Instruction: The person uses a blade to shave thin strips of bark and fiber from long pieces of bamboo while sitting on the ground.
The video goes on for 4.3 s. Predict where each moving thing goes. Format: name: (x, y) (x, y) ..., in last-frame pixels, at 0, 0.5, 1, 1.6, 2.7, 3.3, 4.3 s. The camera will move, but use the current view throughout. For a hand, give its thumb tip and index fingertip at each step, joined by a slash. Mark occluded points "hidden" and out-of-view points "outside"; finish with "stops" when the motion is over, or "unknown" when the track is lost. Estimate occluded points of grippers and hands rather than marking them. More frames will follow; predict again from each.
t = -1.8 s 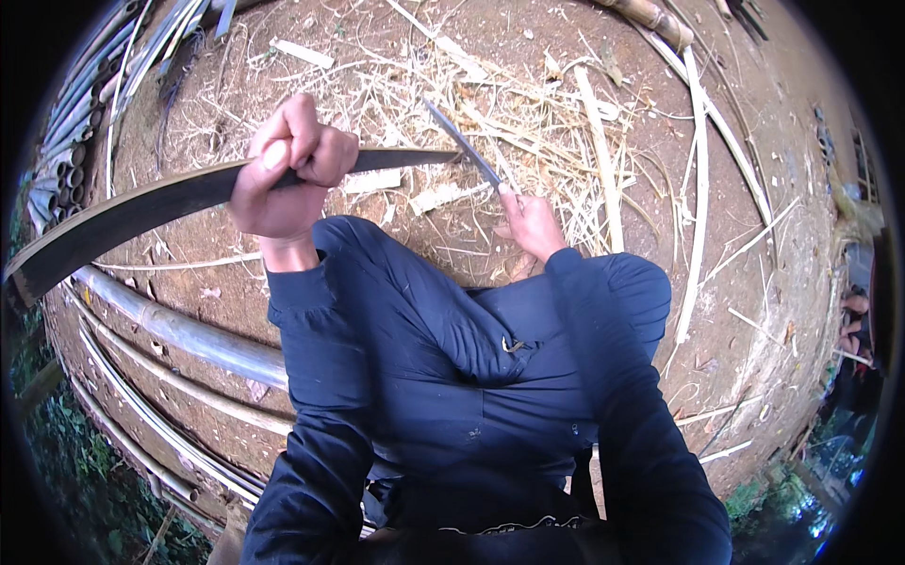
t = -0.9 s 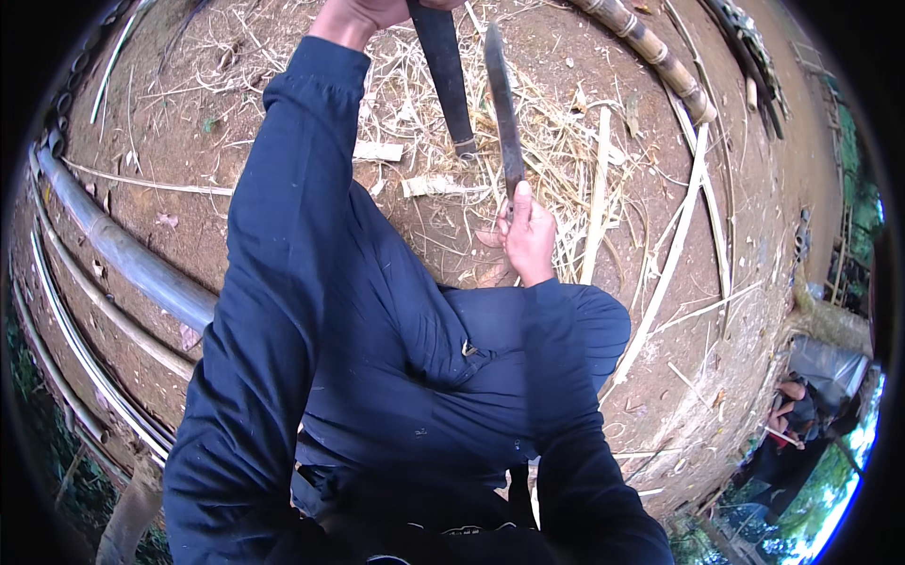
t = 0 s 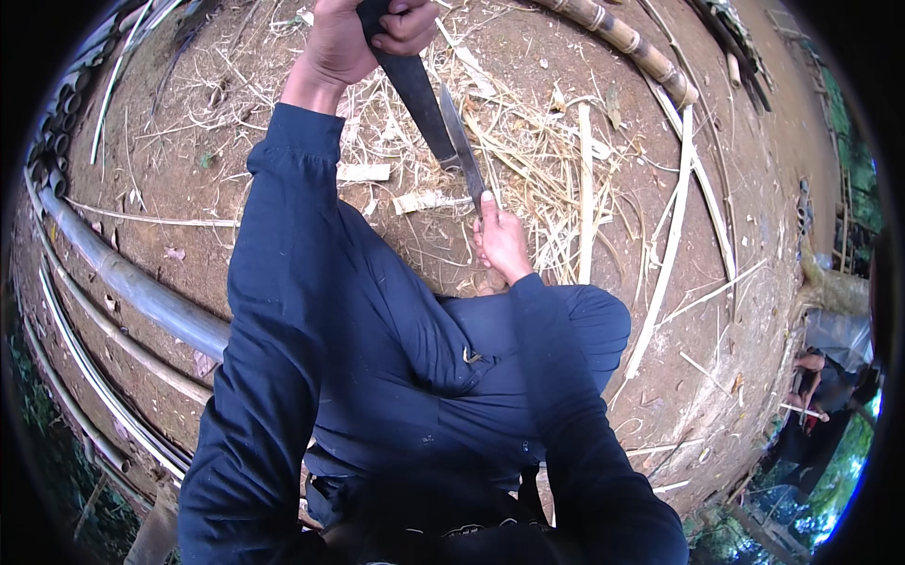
long bamboo slat with dark skin: (404, 73) (415, 84) (399, 81) (351, 48) (296, 194) (258, 224) (219, 217)
machete with wooden handle: (464, 153) (460, 141) (469, 127) (441, 131) (443, 183) (452, 174) (446, 190)
left hand: outside outside/(388, 8) outside/(366, 15) (371, 1)/(360, 35) (135, 230)/(206, 203) (179, 256)/(236, 198) (113, 325)/(108, 202)
right hand: (486, 189)/(476, 229) (484, 191)/(473, 227) (484, 181)/(474, 218) (467, 182)/(463, 222) (455, 219)/(468, 246) (462, 217)/(468, 231) (451, 210)/(456, 223)

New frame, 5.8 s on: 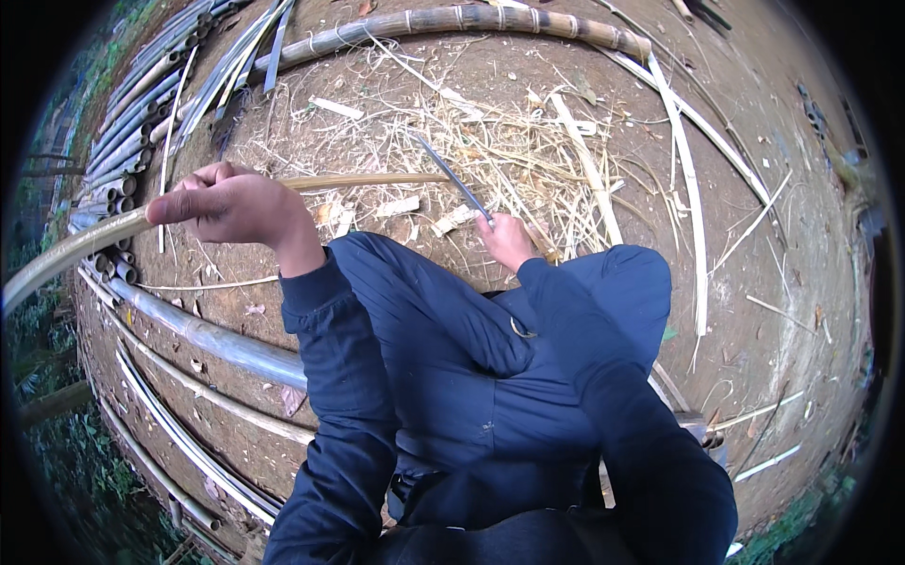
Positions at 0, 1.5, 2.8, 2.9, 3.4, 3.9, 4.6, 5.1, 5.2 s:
long bamboo slat with dark skin: (297, 184) (325, 123) (302, 126) (314, 121) (307, 123) (309, 124) (326, 130) (298, 167) (291, 173)
machete with wooden handle: (458, 182) (460, 178) (444, 157) (459, 175) (437, 140) (458, 174) (466, 180) (458, 182) (467, 176)
left hand: (144, 225)/(217, 197) (172, 90)/(229, 99) (159, 94)/(211, 106) (171, 80)/(230, 96) (162, 83)/(217, 94) (161, 101)/(227, 103) (168, 111)/(235, 111) (144, 188)/(219, 165) (143, 209)/(215, 172)
right hand: (477, 214)/(491, 233) (482, 205)/(491, 237) (473, 200)/(482, 227) (482, 204)/(490, 231) (466, 187)/(469, 212) (483, 204)/(496, 230) stops

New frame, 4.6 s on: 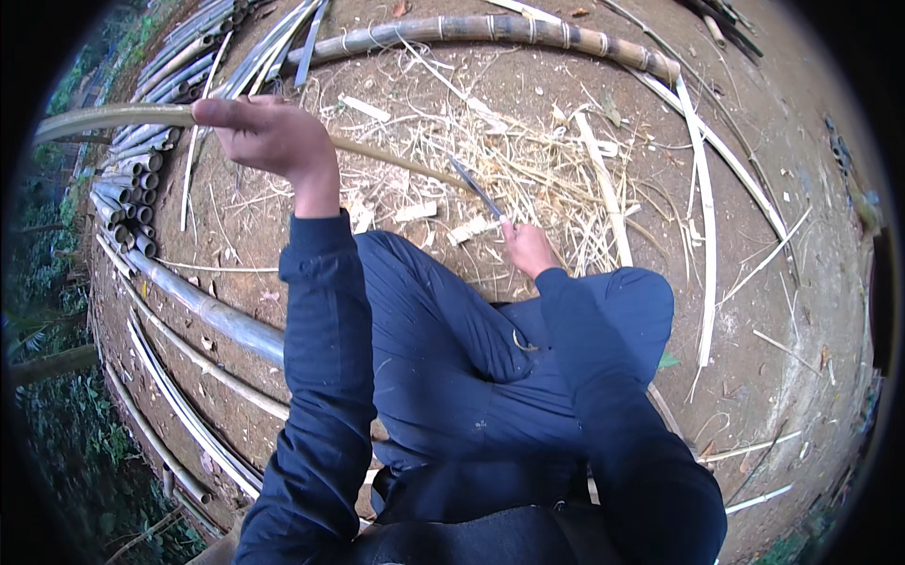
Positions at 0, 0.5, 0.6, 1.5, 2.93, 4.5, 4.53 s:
long bamboo slat with dark skin: (342, 144) (315, 177) (308, 182) (247, 262) (340, 293) (446, 287) (447, 284)
machete with wooden handle: (481, 192) (474, 193) (482, 188) (490, 195) (531, 252) (506, 212) (506, 213)
left hand: (193, 119)/(258, 118) (169, 187)/(241, 168) (168, 206)/(237, 175) (80, 345)/(109, 302) (167, 244)/(175, 242) (435, 302)/(447, 338) (436, 301)/(448, 338)
right hand: (502, 218)/(515, 241) (497, 223)/(509, 245) (500, 221)/(510, 241) (506, 207)/(511, 221) (573, 333)/(556, 354) (521, 252)/(544, 228) (521, 252)/(543, 227)

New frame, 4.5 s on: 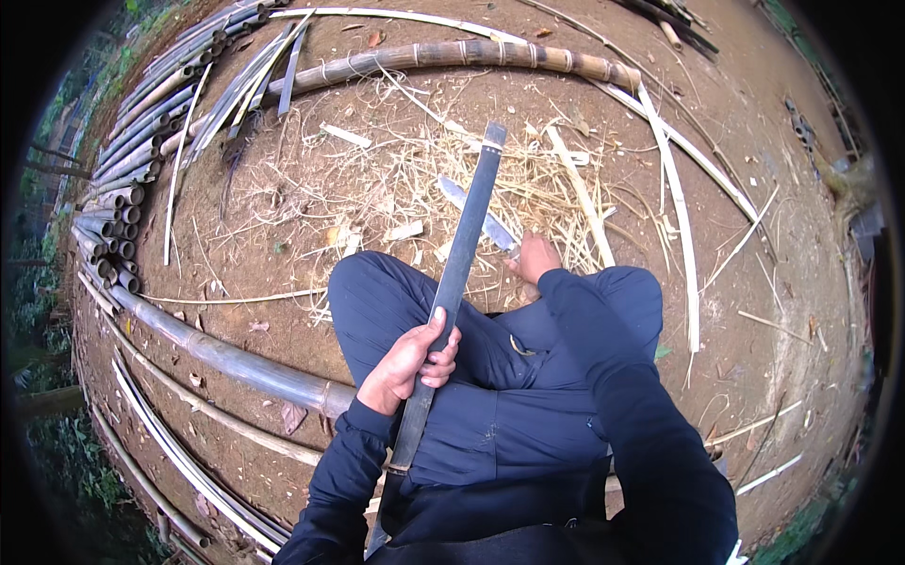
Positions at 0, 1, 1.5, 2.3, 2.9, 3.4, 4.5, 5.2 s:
long bamboo slat with dark skin: (448, 291) (445, 288) (446, 289) (465, 308) (478, 321) (482, 337) (480, 345) (489, 323)
machete with wooden handle: (493, 227) (515, 231) (494, 219) (499, 220) (524, 193) (535, 181) (563, 190) (528, 209)
right hand: (511, 264)/(530, 239) (522, 256)/(542, 224) (519, 257)/(533, 247) (525, 295)/(538, 298) (572, 252)/(588, 244) (583, 243)/(595, 234) (602, 255)/(616, 253) (539, 277)/(554, 285)

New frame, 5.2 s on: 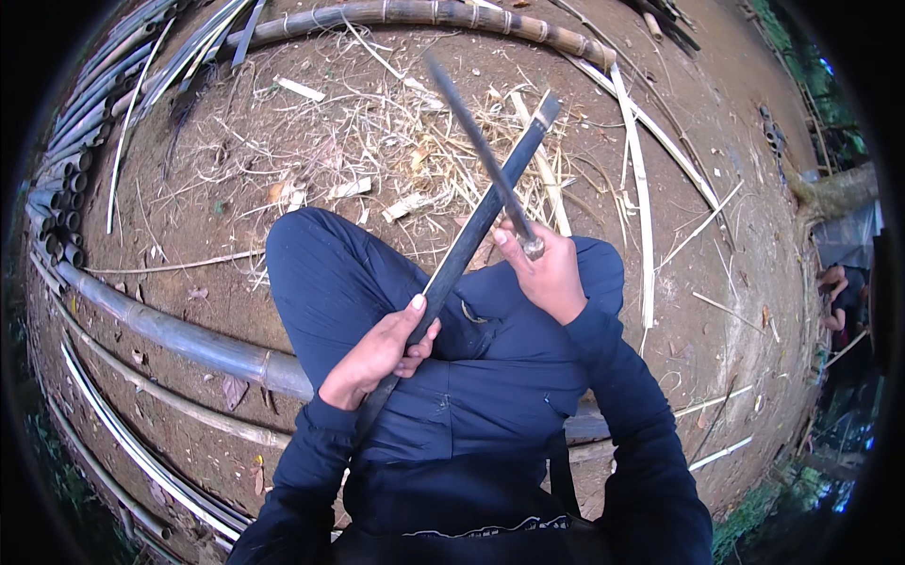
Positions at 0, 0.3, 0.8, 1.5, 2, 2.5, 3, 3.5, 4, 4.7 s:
long bamboo slat with dark skin: (440, 285) (425, 311) (431, 310) (435, 306) (421, 280) (424, 322) (433, 306) (425, 319) stops
machete with wooden handle: (489, 162) (530, 141) (612, 71) (657, 39) (401, 291) (408, 300) (424, 254) (469, 196) (431, 247) (543, 91)
left hand: (420, 296)/(432, 339) (399, 274)/(445, 313) (378, 355)/(420, 394) (378, 365)/(404, 400) (422, 312)/(421, 339) (432, 329)/(431, 352) (438, 337)/(430, 364) (423, 370)/(414, 394) (418, 391)/(409, 404) (399, 421)/(390, 423)
right hand: (496, 237)/(511, 247) (491, 186)/(499, 205) (575, 82)/(572, 97) (624, 36)/(622, 47) (471, 325)/(491, 311) (483, 329)/(498, 313) (521, 287)/(534, 273) (530, 268)/(542, 253) (533, 257)/(541, 244) (584, 155)/(594, 149)

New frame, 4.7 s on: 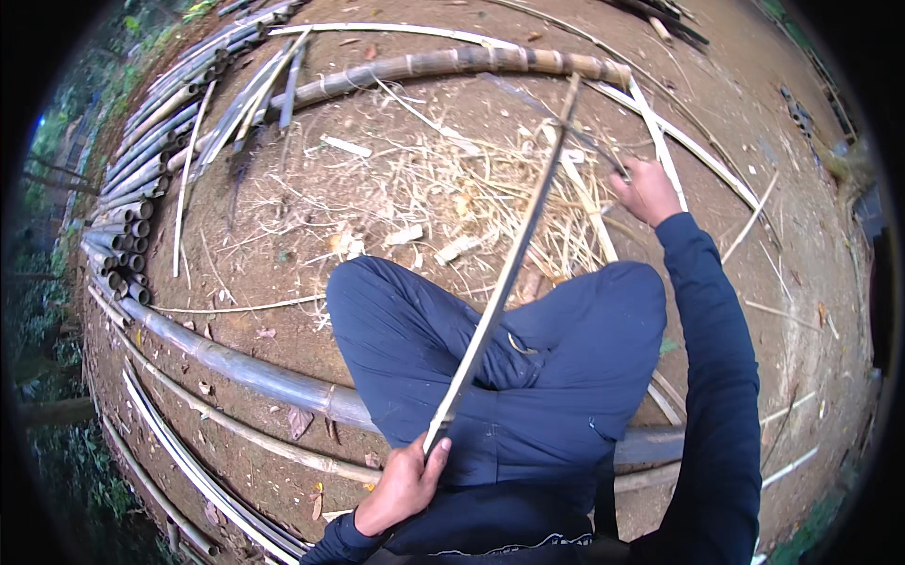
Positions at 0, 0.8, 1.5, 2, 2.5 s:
long bamboo slat with dark skin: (472, 356) (461, 344) (467, 343) (478, 334) (473, 342)
machete with wooden handle: (563, 126) (459, 317) (461, 306) (451, 353) (484, 295)
left hand: (446, 443)/(438, 446) (474, 359)/(464, 367) (484, 365)/(467, 367) stops
right hand: (609, 182)/(618, 174) (517, 358)/(529, 346) (520, 333)/(546, 321) (531, 362)/(543, 346) (546, 333)/(560, 319)

